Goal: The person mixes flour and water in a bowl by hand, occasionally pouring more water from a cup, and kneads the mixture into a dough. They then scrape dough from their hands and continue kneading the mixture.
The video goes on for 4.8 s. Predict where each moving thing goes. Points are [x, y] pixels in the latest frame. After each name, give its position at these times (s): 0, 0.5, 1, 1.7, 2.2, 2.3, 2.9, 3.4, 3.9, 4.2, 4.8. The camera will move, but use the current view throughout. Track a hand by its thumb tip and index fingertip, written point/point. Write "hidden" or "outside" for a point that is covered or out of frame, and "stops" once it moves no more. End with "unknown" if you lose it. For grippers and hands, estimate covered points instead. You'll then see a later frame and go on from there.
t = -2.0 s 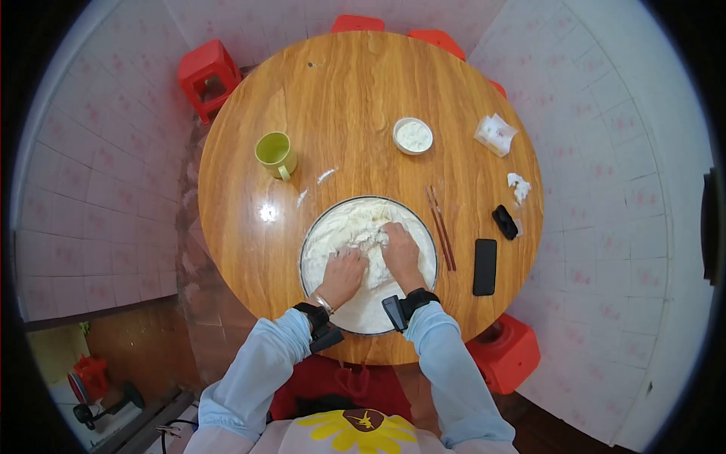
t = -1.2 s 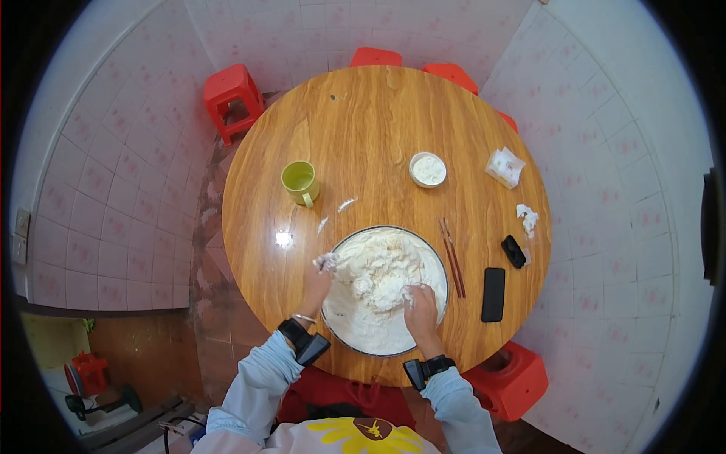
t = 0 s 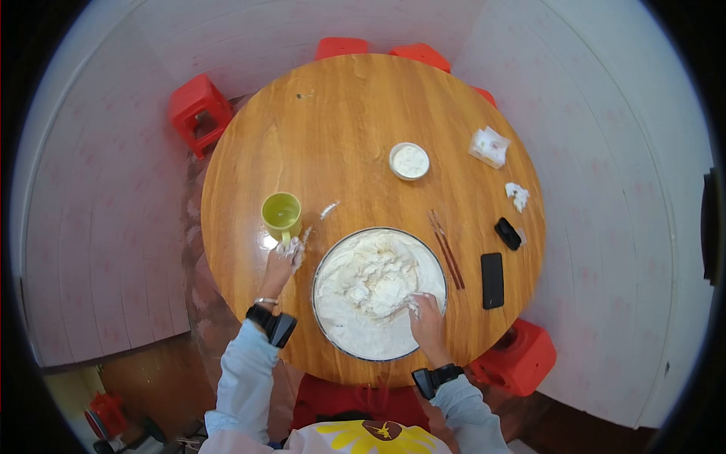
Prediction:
green plastic mug: [281, 216] [336, 277] [352, 280] [349, 276] [307, 238] [291, 225] [270, 219] stops
left hand: [295, 242]/[299, 250] [329, 315]/[322, 316] [343, 318]/[337, 310] [346, 314]/[336, 306] [305, 262]/[306, 275] [293, 248]/[298, 261] [278, 241]/[285, 247] [323, 297]/[322, 287] [354, 291]/[340, 280] [360, 301]/[351, 295] [326, 313]/[321, 303]
right hand: [414, 309]/[415, 297] [416, 317]/[419, 306] [422, 328]/[425, 316] [419, 330]/[422, 318] [413, 331]/[416, 319] [413, 330]/[416, 317] [408, 312]/[419, 294] [412, 281]/[421, 269] [406, 299]/[409, 293] [416, 303]/[421, 295] [369, 241]/[372, 234]

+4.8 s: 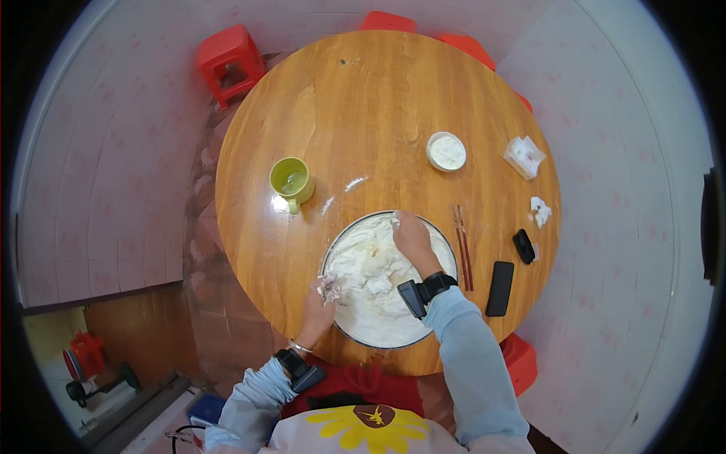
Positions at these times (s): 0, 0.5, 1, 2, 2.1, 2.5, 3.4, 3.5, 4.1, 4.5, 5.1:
white flour dough: [382, 268] [382, 268] [382, 268] [382, 268] [382, 268] [382, 268] [401, 281] stops
left hand: [333, 290]/[330, 279] [320, 284]/[324, 277] [315, 281]/[324, 281] [350, 308]/[353, 301] [356, 311]/[355, 298] [367, 320]/[367, 310] [386, 288]/[393, 285] [369, 289]/[376, 285] [333, 275]/[341, 273] [328, 275]/[337, 272] [339, 279]/[348, 276]
right hand: [392, 225]/[396, 218] [343, 252]/[343, 251] [346, 311]/[348, 310] [410, 336]/[414, 324] [409, 333]/[415, 323] [387, 325]/[390, 318] [423, 301]/[425, 290] [426, 315]/[429, 307] [367, 330]/[374, 314] [346, 337]/[350, 324] [376, 308]/[382, 308]

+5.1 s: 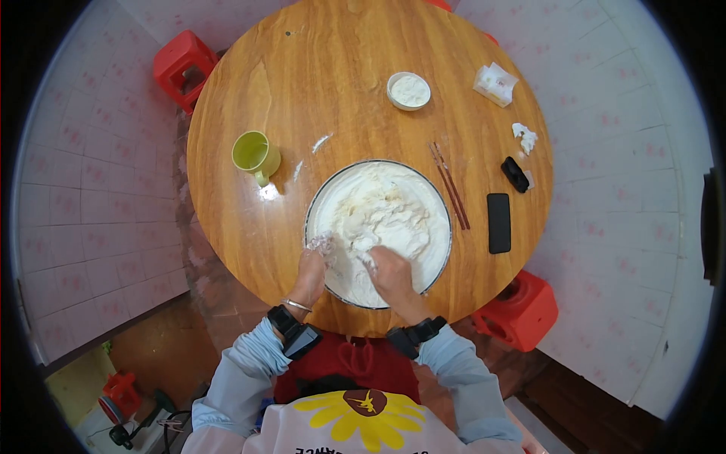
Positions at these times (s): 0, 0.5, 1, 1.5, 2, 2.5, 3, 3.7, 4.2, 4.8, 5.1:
white flour dough: [386, 227] [383, 225] [377, 232] [371, 231] [370, 227] [370, 239] [368, 239] [382, 237] [365, 238] [365, 234] [361, 250]
left hand: [323, 242]/[331, 237] [344, 228]/[348, 226] [352, 230]/[350, 229] [360, 230]/[350, 221] [364, 231]/[346, 218] [361, 256]/[347, 236] [366, 254]/[346, 235] [369, 254]/[346, 229] [362, 244]/[340, 227] [351, 243]/[340, 222] [357, 266]/[342, 245]
right hand: [364, 263]/[371, 262] [421, 199]/[420, 192] [409, 231]/[405, 218] [391, 238]/[392, 225] [377, 193]/[378, 190] [408, 257]/[392, 239] [395, 261]/[385, 252] [426, 238]/[423, 226] [384, 263]/[374, 246] [390, 220]/[383, 206] [381, 257]/[366, 239]

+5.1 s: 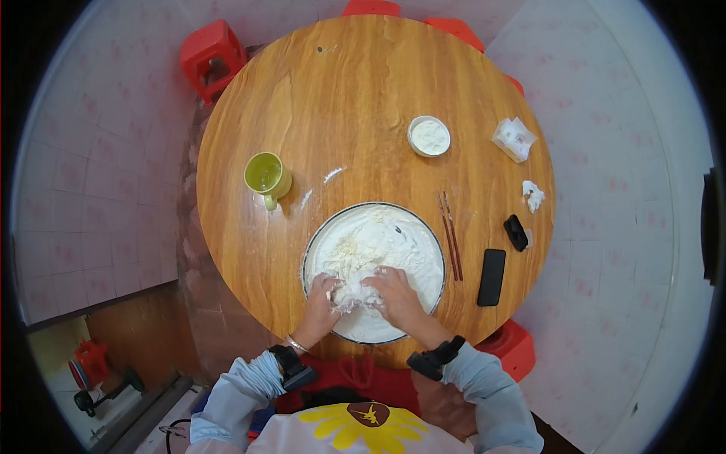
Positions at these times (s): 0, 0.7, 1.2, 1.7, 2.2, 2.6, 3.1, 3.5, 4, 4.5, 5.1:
white flour dough: [355, 286] [350, 272] [382, 278] [384, 290] [376, 295] [374, 294] [377, 271] [373, 278] [363, 290] [367, 274] [371, 256]
left hand: [350, 304]/[338, 282] [344, 264]/[337, 245] [374, 301]/[375, 283] [365, 310]/[377, 299] [363, 300]/[351, 269] [368, 319]/[361, 277] [363, 290]/[361, 259] [362, 293]/[364, 258] [360, 294]/[353, 269] [356, 281]/[355, 252] [363, 266]/[359, 229]
right hand: [374, 301]/[363, 282] [362, 256]/[360, 245] [401, 252]/[401, 241] [398, 291]/[393, 268] [398, 316]/[400, 287] [393, 310]/[392, 279] [389, 284]/[398, 259] [397, 283]/[394, 266] [385, 306]/[384, 281] [377, 286]/[388, 259] [380, 278]/[391, 246]

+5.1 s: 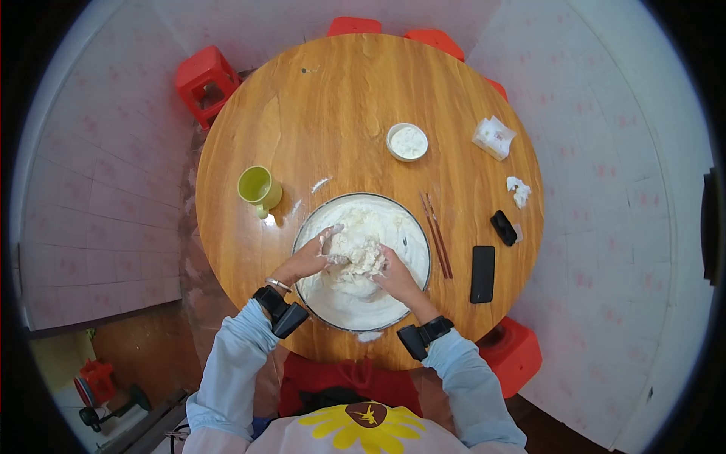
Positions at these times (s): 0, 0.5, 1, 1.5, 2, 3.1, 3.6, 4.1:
white flour dough: [356, 255] [359, 265] [358, 271] [364, 262] [361, 281] [347, 257] [352, 281] [347, 271]
left hand: [347, 263]/[343, 230] [355, 267]/[348, 243] [350, 279]/[350, 248] [353, 273]/[354, 240] [360, 294]/[351, 257] [346, 273]/[339, 229] [346, 299]/[336, 260] [338, 277]/[340, 251]
right hand: [368, 277]/[377, 247] [370, 254]/[364, 236] [370, 281]/[366, 253] [376, 271]/[373, 246] [374, 296]/[372, 276] [353, 278]/[362, 243] [369, 290]/[370, 253] [358, 280]/[362, 249]

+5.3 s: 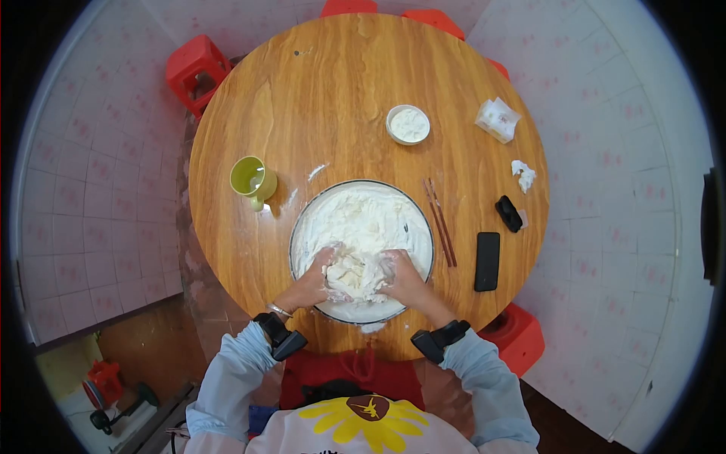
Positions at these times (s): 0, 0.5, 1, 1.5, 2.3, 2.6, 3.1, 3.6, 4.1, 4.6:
white flour dough: [355, 274] [354, 265] [355, 252] [353, 264] [353, 269] [353, 267] [358, 258] [350, 284] [345, 256] [355, 248]
left hand: [348, 299]/[339, 247] [346, 276]/[346, 245] [348, 262]/[345, 230] [356, 274]/[347, 237] [353, 284]/[347, 252] [344, 276]/[346, 248] [342, 269]/[350, 244] [339, 309]/[342, 269] [341, 271]/[339, 243] [351, 268]/[343, 234]
right hand: [375, 290]/[376, 253] [366, 276]/[373, 242] [369, 261]/[374, 234] [365, 270]/[361, 238] [355, 283]/[363, 245] [358, 282]/[359, 243] [370, 233]/[368, 226] [355, 286]/[357, 269] [351, 243]/[353, 236] [373, 222]/[372, 221]

